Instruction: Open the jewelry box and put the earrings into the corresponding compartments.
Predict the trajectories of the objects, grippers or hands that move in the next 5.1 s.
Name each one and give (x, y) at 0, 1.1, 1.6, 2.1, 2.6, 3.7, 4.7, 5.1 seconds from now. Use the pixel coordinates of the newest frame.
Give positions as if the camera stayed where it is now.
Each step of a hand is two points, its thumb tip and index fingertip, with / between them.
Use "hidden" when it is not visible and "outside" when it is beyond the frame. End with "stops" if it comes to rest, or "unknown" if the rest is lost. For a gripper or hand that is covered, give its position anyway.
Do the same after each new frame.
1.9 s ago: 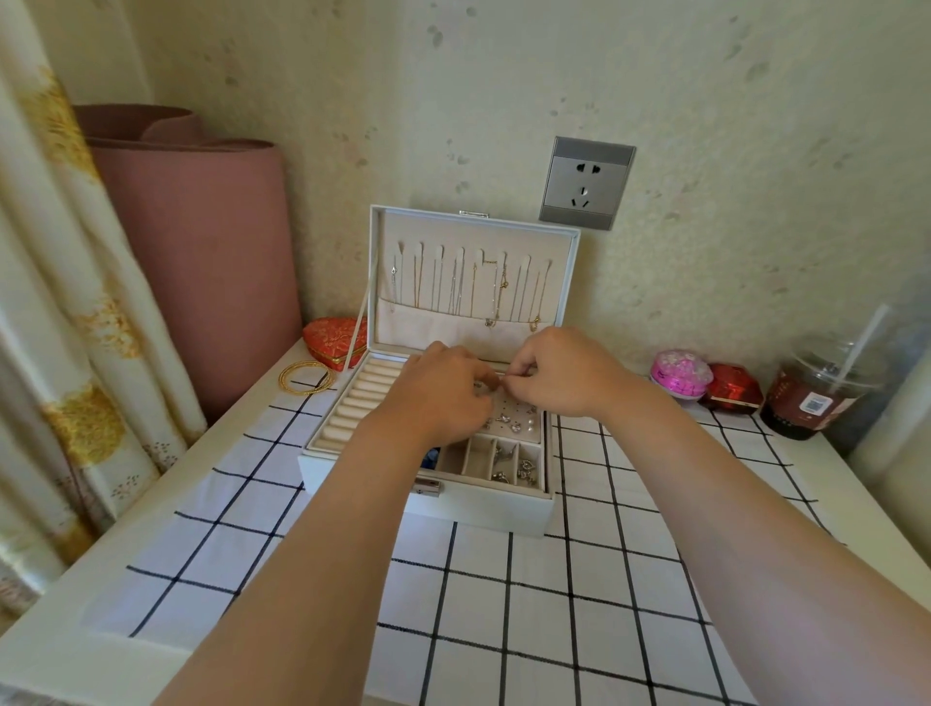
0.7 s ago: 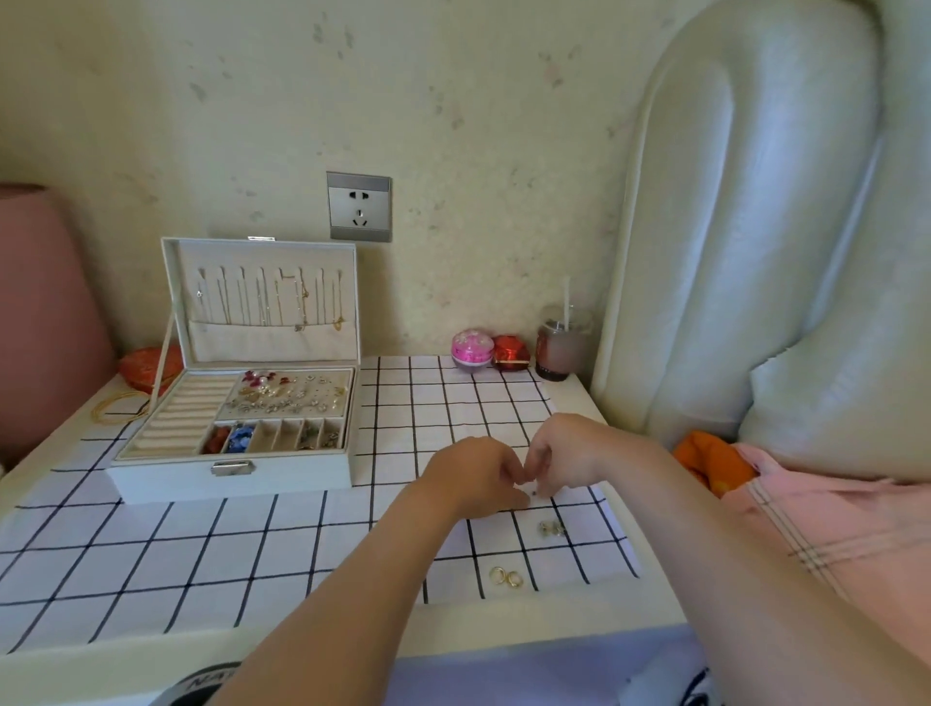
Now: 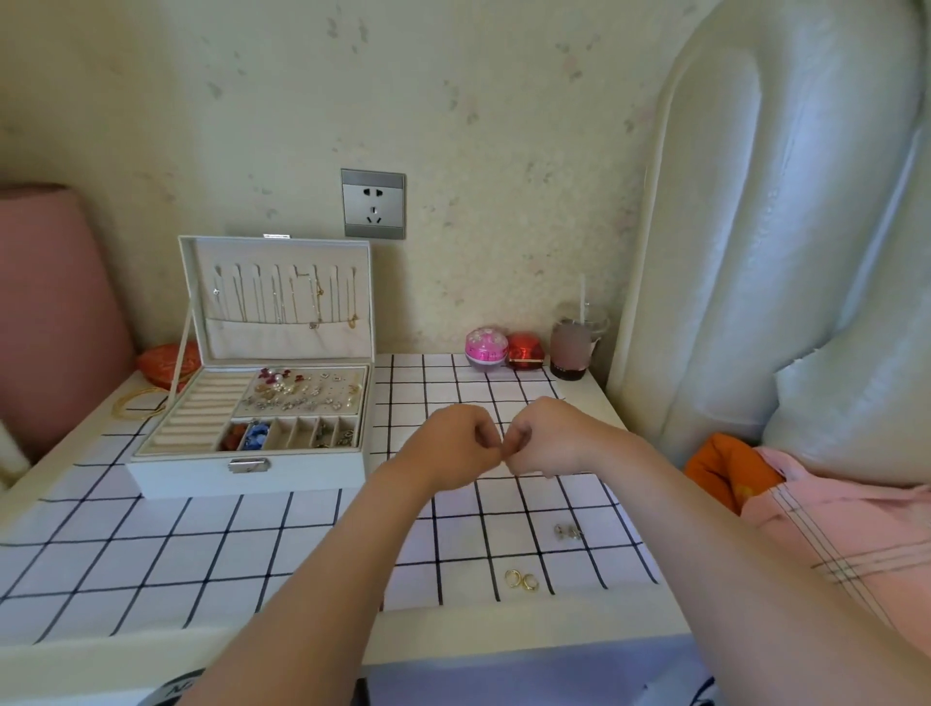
gold hoop earring: (514, 578) (514, 578) (514, 578) (514, 578) (514, 578) (514, 578) (508, 568) (472, 558)
gold hoop earring: (528, 582) (528, 582) (528, 582) (528, 582) (528, 582) (528, 582) (522, 576) (490, 561)
small stud earring: (500, 448) (301, 351) (300, 346) (304, 329) (305, 337) hidden hidden hidden
small stud earring: (508, 456) (338, 375) (324, 381) (308, 331) (318, 341) hidden hidden hidden
left hand: (499, 452)/(499, 450) (294, 342)/(299, 355) (293, 339)/(298, 349) (299, 323)/(308, 333) (298, 335)/(308, 341) (318, 376)/(323, 365) (510, 575)/(505, 562) (461, 551)/(466, 548)
right hand: (514, 465)/(503, 465) (340, 375)/(337, 380) (328, 382)/(327, 393) (309, 339)/(303, 325) (319, 344)/(314, 342) (348, 370)/(330, 374) (534, 597)/(541, 571) (503, 571)/(500, 556)

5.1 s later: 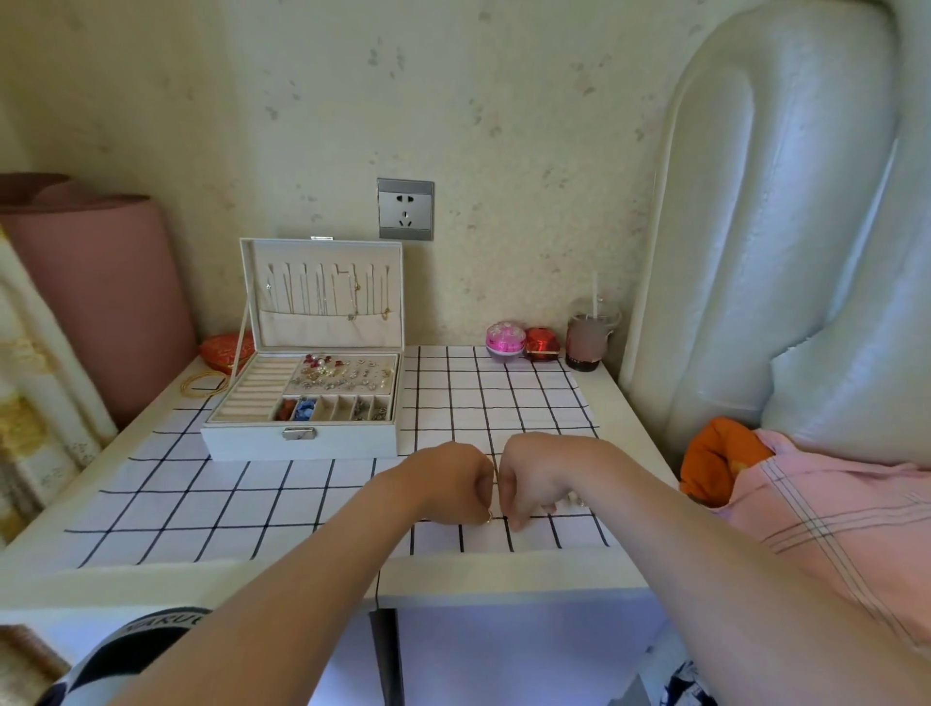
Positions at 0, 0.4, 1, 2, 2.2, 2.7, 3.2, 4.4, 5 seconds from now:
gold hoop earring: (490, 517) (444, 466) (320, 399) (330, 406) (332, 408) (338, 411) stops
gold hoop earring: (506, 521) (467, 489) (342, 397) (343, 409) (343, 410) (344, 414) stops
silver flower earring: hidden hidden hidden hidden hidden hidden (561, 499) (437, 384) (314, 373)
silver flower earring: hidden hidden hidden hidden hidden hidden (574, 501) (451, 392) (324, 388)
left hand: (480, 509)/(485, 508) (441, 462)/(450, 463) (316, 396)/(318, 391) (324, 397)/(336, 390) (327, 398)/(339, 397) (402, 399)/(404, 385) (556, 491)/(557, 476) (433, 383)/(435, 381) (307, 375)/(308, 361)
right hand: (517, 528)/(514, 516) (478, 486)/(465, 491) (349, 402)/(333, 397) (348, 403)/(340, 415) (352, 403)/(334, 415) (429, 405)/(411, 409) (576, 500)/(559, 480) (454, 401)/(451, 396) (325, 394)/(321, 387)

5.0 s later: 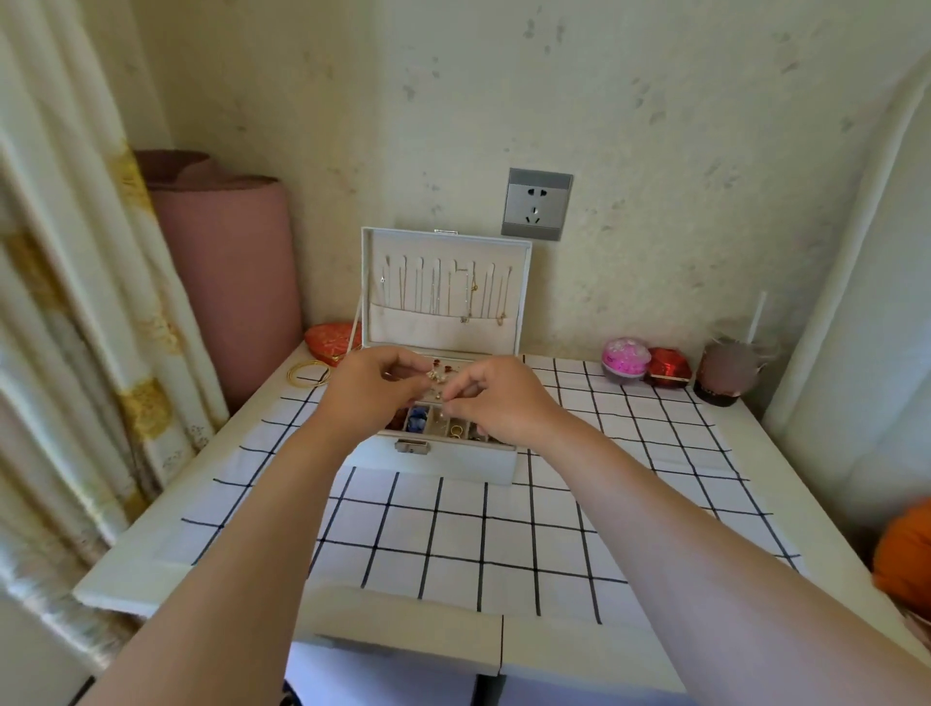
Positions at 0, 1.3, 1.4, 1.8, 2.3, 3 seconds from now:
white jewelry box: (435, 360) (435, 360) (435, 360) (432, 361) (421, 397) (420, 406)
silver flower earring: (431, 381) (437, 426) (437, 426) (437, 426) (437, 426) hidden
silver flower earring: (442, 400) (439, 428) (439, 428) (439, 428) (439, 428) hidden
left hand: (427, 384)/(430, 369) (371, 289)/(367, 276) (364, 266)/(349, 251) (368, 242)/(338, 235) (337, 330)/(339, 323) (371, 451)/(368, 382)
right hand: (444, 407)/(442, 400) (501, 312)/(509, 282) (499, 305)/(528, 257) (509, 278)/(533, 241) (509, 364)/(507, 334) (474, 458)/(465, 387)

